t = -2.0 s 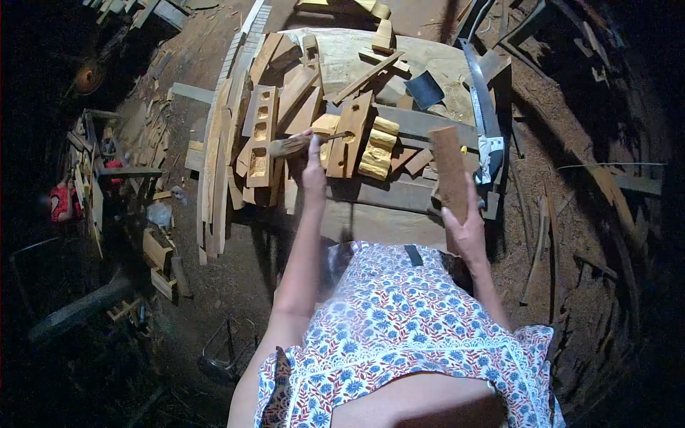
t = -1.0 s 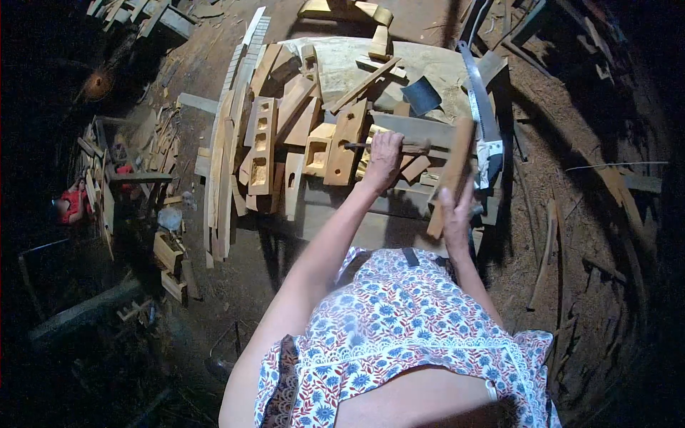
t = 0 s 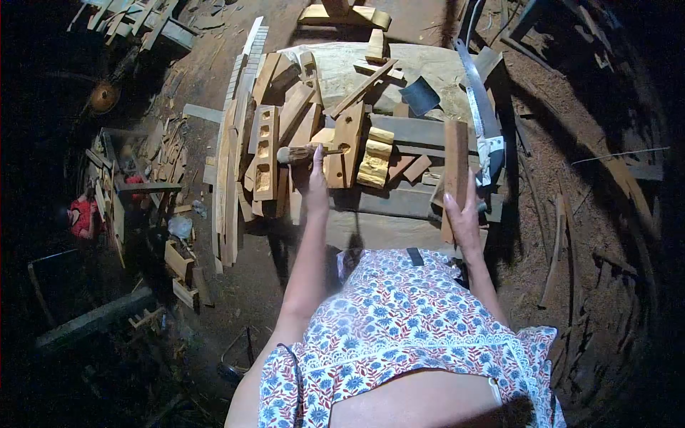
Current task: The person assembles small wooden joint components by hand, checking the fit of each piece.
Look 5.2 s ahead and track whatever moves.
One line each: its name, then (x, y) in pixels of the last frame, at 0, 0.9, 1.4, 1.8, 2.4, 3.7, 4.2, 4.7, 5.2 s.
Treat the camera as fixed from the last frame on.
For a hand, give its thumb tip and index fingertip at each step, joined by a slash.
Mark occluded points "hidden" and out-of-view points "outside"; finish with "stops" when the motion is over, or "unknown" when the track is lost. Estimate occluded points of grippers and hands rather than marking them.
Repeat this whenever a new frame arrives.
wooden-handled chisel: (307, 153) (320, 166) (302, 173) (348, 164) (369, 171) (358, 161) (356, 162) (346, 167) (304, 166)
long brown wooden block used as a mallet: (455, 177) (291, 210) (409, 181) (466, 186) (458, 182) (404, 197) (404, 200) (445, 193) (445, 189)
left hand: (320, 154)/(315, 147) (321, 188)/(324, 185) (311, 171)/(311, 170) (360, 166)/(353, 152) (372, 181)/(377, 161) (374, 181)/(380, 163) (377, 181)/(379, 165) (354, 164)/(346, 157) (313, 165)/(314, 167)
right hand: (447, 195)/(472, 169) (323, 241)/(299, 193) (408, 218)/(424, 169) (457, 214)/(485, 179) (446, 221)/(480, 187) (420, 226)/(426, 194) (422, 230)/(427, 195) (437, 228)/(463, 192) (437, 223)/(464, 187)

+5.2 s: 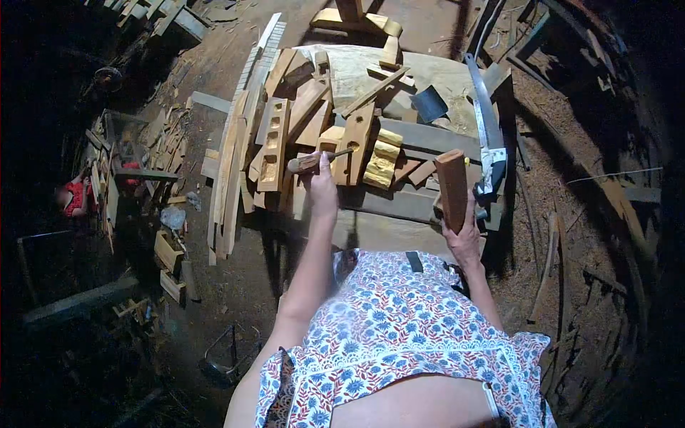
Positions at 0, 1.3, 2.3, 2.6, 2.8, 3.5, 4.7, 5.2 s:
wooden-handled chisel: (315, 159) (329, 168) (319, 150) (326, 152) (317, 151) (329, 159) (323, 141) (321, 130)
long brown wooden block used as a mallet: (453, 190) (308, 206) (381, 220) (382, 217) (363, 210) (314, 186) (448, 160) (294, 87)
left hand: (324, 159)/(324, 161) (333, 176)/(337, 172) (334, 157)/(326, 146) (337, 162)/(333, 147) (327, 171)/(326, 154) (326, 172)/(320, 157) (334, 145)/(328, 135) (329, 135)/(326, 131)
right hand: (442, 224)/(471, 189) (340, 227)/(312, 194) (400, 259)/(398, 208) (402, 254)/(402, 204) (388, 250)/(381, 198) (333, 219)/(318, 171) (449, 206)/(471, 153) (337, 111)/(300, 59)

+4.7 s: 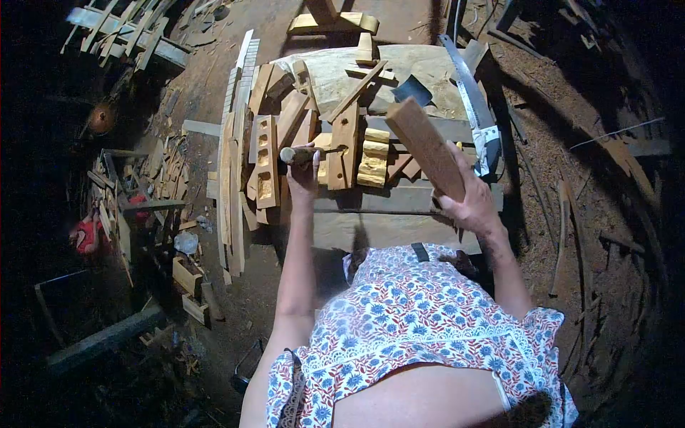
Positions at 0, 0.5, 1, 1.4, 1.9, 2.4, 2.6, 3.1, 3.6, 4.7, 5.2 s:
wooden-handled chisel: (307, 153) (304, 142) (301, 146) (302, 146) (293, 156) (310, 140) (314, 138) (318, 135) (318, 130) (305, 164) (330, 157)
long brown wooden block used as a mallet: (428, 152) (258, 114) (269, 135) (260, 129) (260, 108) (266, 106) (261, 104) (283, 107) (280, 100) (444, 205) (478, 204)
left hand: (318, 155)/(311, 146) (312, 146)/(310, 141) (307, 142)/(303, 135) (304, 140)/(304, 147) (289, 149)/(293, 155) (321, 141)/(316, 133) (326, 140)/(319, 134) (322, 129)/(320, 123) (318, 122)/(316, 116) (314, 154)/(312, 158) (343, 155)/(336, 156)
right hand: (438, 199)/(451, 140) (303, 128)/(257, 86) (279, 144)/(271, 132) (279, 137)/(259, 120) (289, 121)/(261, 88) (297, 122)/(267, 85) (294, 119)/(264, 83) (308, 120)/(280, 89) (314, 118)/(292, 83) (445, 230)/(456, 190) (438, 245)/(473, 212)

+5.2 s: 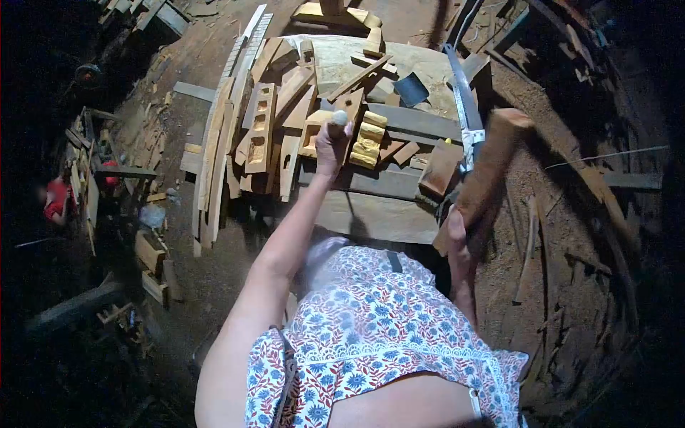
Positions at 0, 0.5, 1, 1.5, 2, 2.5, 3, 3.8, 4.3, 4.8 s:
wooden-handled chisel: (337, 126) (343, 136) (348, 161) (355, 176) (302, 104) (310, 114) (313, 116) (329, 125) (285, 129) (323, 123)
long brown wooden block used as a mallet: (483, 179) (433, 133) (373, 188) (378, 228) (401, 227) (401, 215) (392, 157) (302, 99) (401, 181) (407, 209)
left hand: (350, 126)/(343, 126) (351, 144)/(344, 135) (352, 171)/(351, 150) (355, 179)/(359, 167) (320, 110)/(308, 103) (326, 121)/(313, 111) (327, 125)/(315, 117) (335, 137)/(324, 121) (297, 131)/(299, 127) (328, 135)/(328, 116)
right hand: (445, 212)/(476, 187) (373, 184)/(403, 156) (358, 222)/(389, 187) (359, 255)/(394, 229) (380, 246)/(421, 230) (376, 239)/(418, 219) (375, 195)/(410, 159) (320, 147)/(321, 86) (383, 202)/(423, 177) (388, 223)/(426, 207)

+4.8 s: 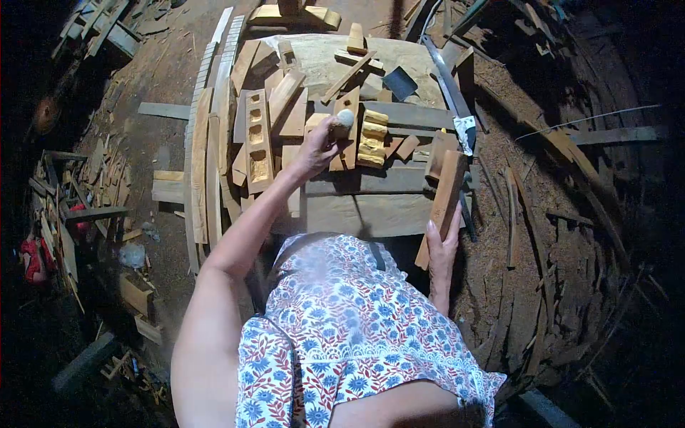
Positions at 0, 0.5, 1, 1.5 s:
wooden-handled chisel: (340, 128) (369, 134) (370, 121) (368, 126)
long brown wooden block used as a mallet: (442, 205) (450, 206) (459, 191) (462, 177)
left hand: (348, 140)/(345, 120) (365, 148)/(375, 128) (380, 137)/(384, 114) (377, 143)/(382, 120)
right hand: (430, 222)/(456, 201) (435, 221)/(464, 201) (442, 211)/(468, 190) (438, 207)/(468, 186)

